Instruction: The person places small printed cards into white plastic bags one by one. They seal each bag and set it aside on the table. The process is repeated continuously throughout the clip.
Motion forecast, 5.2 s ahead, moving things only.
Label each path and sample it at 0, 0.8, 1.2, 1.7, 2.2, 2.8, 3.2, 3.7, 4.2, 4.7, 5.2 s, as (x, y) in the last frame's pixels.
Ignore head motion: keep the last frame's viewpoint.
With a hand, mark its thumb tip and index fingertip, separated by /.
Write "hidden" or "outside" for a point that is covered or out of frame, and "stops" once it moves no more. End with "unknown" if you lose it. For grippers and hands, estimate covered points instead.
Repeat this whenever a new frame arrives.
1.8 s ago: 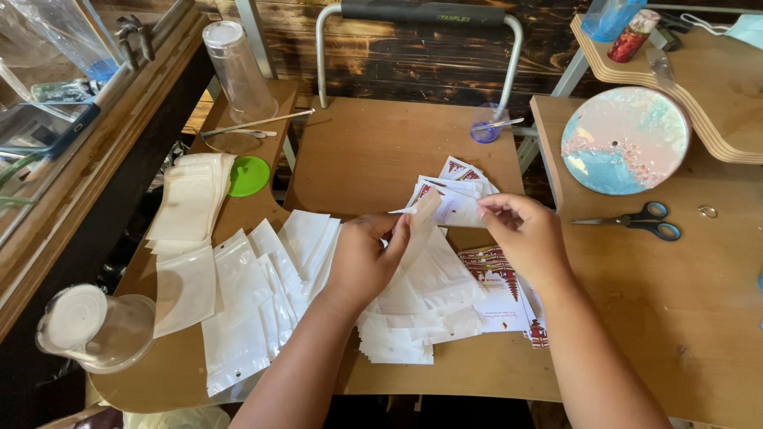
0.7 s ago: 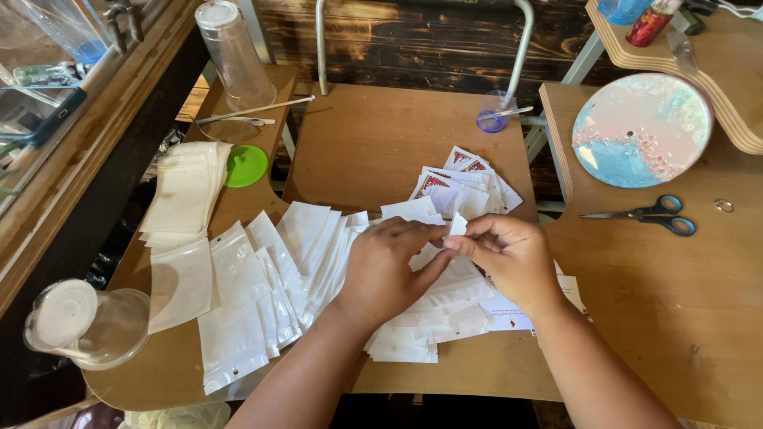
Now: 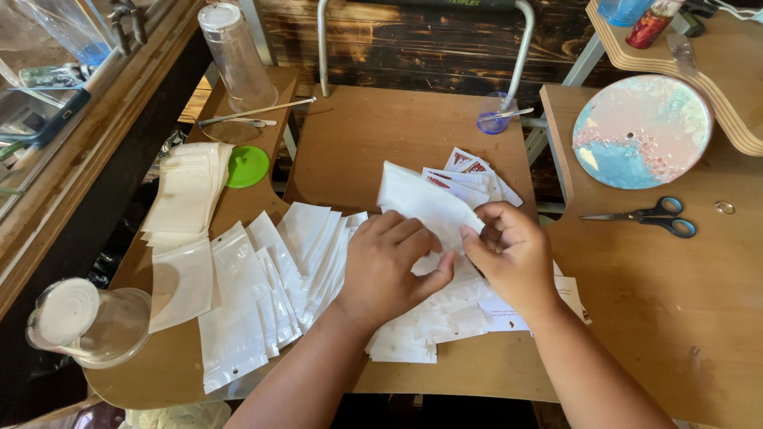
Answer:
small white plastic bag: (429, 209) (428, 239) (437, 248) (423, 234) (422, 232) (443, 281) (422, 240) (409, 221) (411, 226) (420, 234) (420, 234)
red and white printed card: (505, 297) (505, 297) (505, 297) (505, 297) (514, 291) (487, 233) (462, 212) (474, 194) (457, 219) (450, 232) (447, 230)
left hand: (448, 252)/(436, 251) (443, 265)/(444, 202) (447, 264)/(454, 221) (451, 254)/(432, 197) (449, 256)/(428, 195) (463, 334)/(472, 245) (451, 275)/(435, 209) (441, 249)/(414, 186) (439, 254)/(419, 190) (433, 262)/(427, 196) (432, 261)/(426, 195)
right hand: (469, 232)/(474, 223) (455, 233)/(439, 237) (447, 262)/(446, 247) (508, 275)/(526, 254) (512, 272)/(520, 252) (488, 221)/(492, 210) (458, 251)/(467, 203) (484, 225)/(494, 183) (473, 246)/(470, 203) (464, 252)/(454, 211) (463, 261)/(462, 198)

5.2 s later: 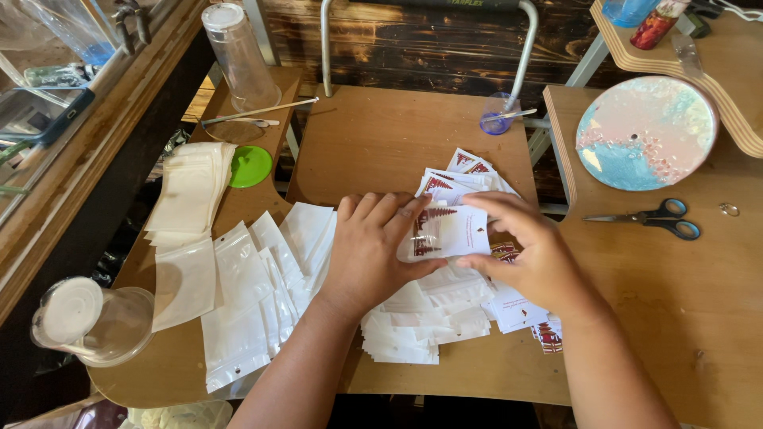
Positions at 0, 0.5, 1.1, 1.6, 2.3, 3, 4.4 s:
small white plastic bag: (423, 235) (426, 242) (437, 250) (442, 253) (427, 234) (433, 235) (464, 195)
red and white printed card: (451, 231) (440, 241) (438, 252) (442, 253) (427, 234) (433, 235) (463, 195)
small white plastic bag: (452, 276) (452, 276) (452, 276) (452, 276) (452, 276) (452, 276) (429, 247)
left hand: (435, 262)/(429, 197) (447, 272)/(444, 203) (460, 286)/(457, 219) (464, 288)/(463, 224) (438, 235)/(440, 203) (446, 243)/(447, 238) (405, 213)/(412, 206)
right hand: (466, 263)/(466, 199) (477, 238)/(475, 224) (455, 251)/(468, 225) (448, 256)/(456, 225) (454, 241)/(450, 228) (463, 232)/(461, 231) (458, 280)/(448, 277)

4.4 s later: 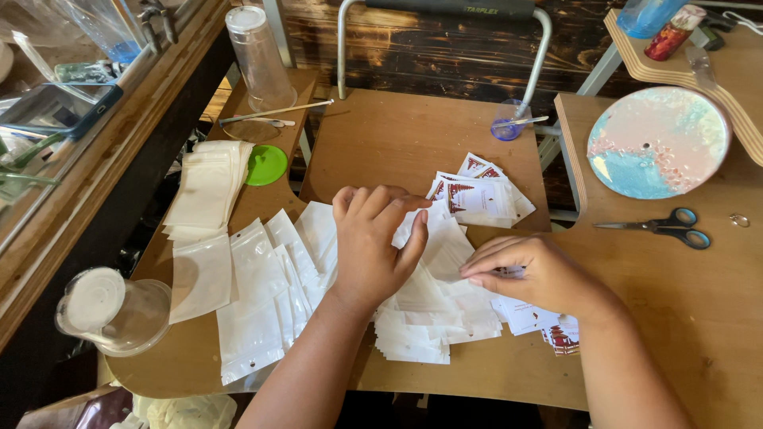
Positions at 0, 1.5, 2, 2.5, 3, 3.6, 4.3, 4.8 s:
small white plastic bag: (446, 247) (465, 222) (470, 222) (445, 209) (453, 242) (453, 246) (454, 255) (448, 243)
left hand: (423, 213)/(430, 206) (470, 266)/(459, 242) (469, 265)/(452, 263) (449, 247)/(439, 257) (466, 281)/(484, 216) (455, 281)/(474, 214) (466, 277)/(475, 230) (449, 266)/(465, 215)
right hand: (471, 281)/(460, 277) (470, 254)/(477, 252) (466, 254)/(474, 252) (471, 252)/(482, 250) (474, 255)/(481, 236) (473, 252)/(466, 244) (462, 274)/(459, 245) (523, 291)/(534, 266)

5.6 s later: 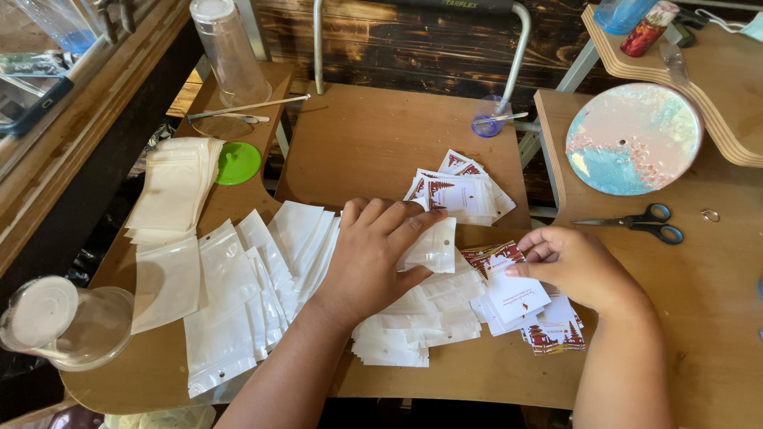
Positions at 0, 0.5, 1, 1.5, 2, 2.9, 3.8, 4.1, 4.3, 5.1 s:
small white plastic bag: (424, 243) (435, 268) (427, 251) (411, 228) (413, 231) (413, 239) (418, 246) (417, 246) (417, 248) (424, 237)
red and white printed card: (511, 284) (504, 237) (471, 224) (487, 203) (461, 227) (457, 234) (457, 241) (456, 241) (457, 241) (455, 233)
left hand: (427, 268)/(442, 214) (446, 293)/(463, 238) (444, 288)/(448, 217) (428, 258)/(421, 193) (422, 262)/(425, 194) (436, 267)/(427, 201) (433, 269)/(437, 216) (435, 267)/(434, 206) (436, 268)/(437, 209) (436, 265)/(433, 201)
right hand: (509, 273)/(517, 256) (523, 219)/(519, 199) (456, 256)/(483, 216) (480, 232)/(491, 202) (464, 248)/(471, 203) (463, 256)/(461, 215) (465, 255)/(457, 224) (464, 254)/(458, 225) (464, 255)/(458, 225) (498, 230)/(496, 211)

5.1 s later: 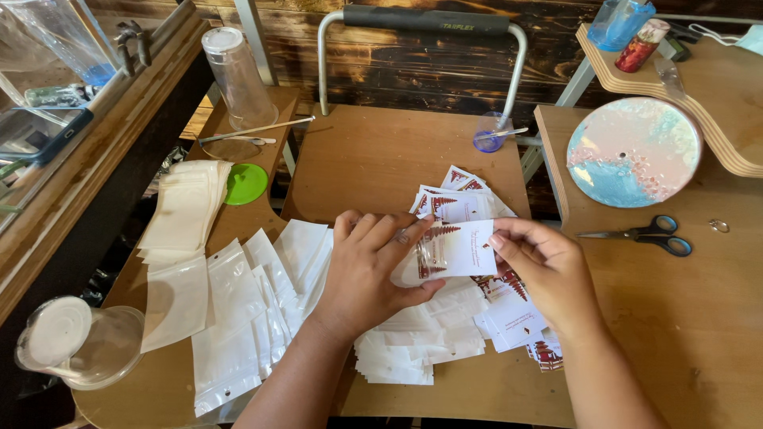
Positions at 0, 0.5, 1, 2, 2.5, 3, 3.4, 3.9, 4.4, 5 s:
small white plastic bag: (424, 254) (427, 268) (434, 277) (439, 284) (439, 284) (430, 270) (433, 260) (467, 223) (466, 218) (459, 218)
red and white printed card: (457, 249) (440, 268) (435, 278) (439, 284) (439, 284) (430, 270) (433, 260) (464, 223) (462, 218) (457, 218)
small white plastic bag: hidden hidden hidden hidden hidden hidden hidden (434, 272) (434, 272) (423, 254)
left hand: (437, 281)/(431, 219) (451, 299)/(449, 232) (459, 309)/(457, 247) (463, 313)/(461, 261) (461, 313)/(465, 255) (455, 300)/(455, 241) (448, 272)/(449, 239) (428, 250)/(428, 220) (402, 232)/(407, 211) (432, 295)/(430, 270)
right hand: (499, 245)/(497, 227) (471, 260)/(467, 240) (456, 274)/(465, 249) (456, 284)/(467, 256) (451, 282)/(465, 255) (462, 252)/(453, 243) (458, 274)/(457, 260) (491, 236)/(502, 216) (497, 226)/(496, 206) (495, 241)/(485, 215)

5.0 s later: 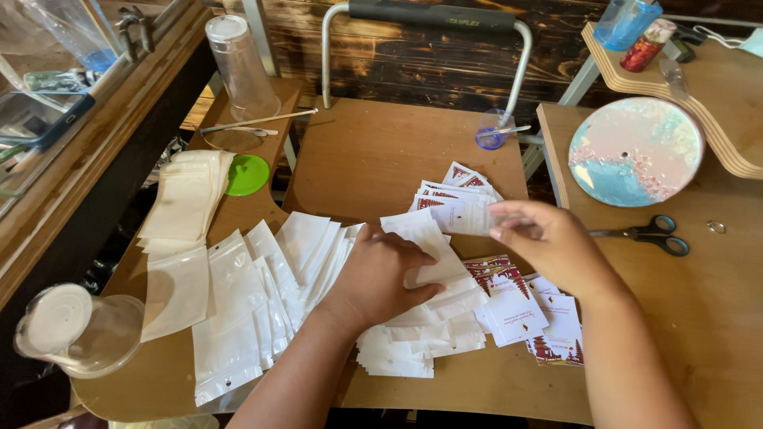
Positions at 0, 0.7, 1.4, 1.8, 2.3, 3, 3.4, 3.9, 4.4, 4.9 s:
small white plastic bag: (427, 248) (438, 235) (429, 221) (435, 223) (435, 220) (425, 236) (436, 253) (439, 267) (442, 274) (433, 256)
left hand: (434, 289)/(432, 264) (422, 249)/(426, 249) (447, 258)/(447, 238) (456, 276)/(448, 253) (446, 265)/(447, 256) (455, 275)/(435, 254) (447, 284)/(453, 216) (447, 298)/(456, 230) (448, 297)/(465, 241) (454, 276)/(448, 222)
right hand: (498, 236)/(489, 211) (477, 245)/(474, 239) (460, 250)/(460, 249) (448, 271)/(456, 267) (445, 270)/(458, 269) (465, 255)/(477, 257) (463, 249)/(474, 249) (459, 277)/(444, 265) (453, 287)/(444, 269) (503, 253)/(505, 244)

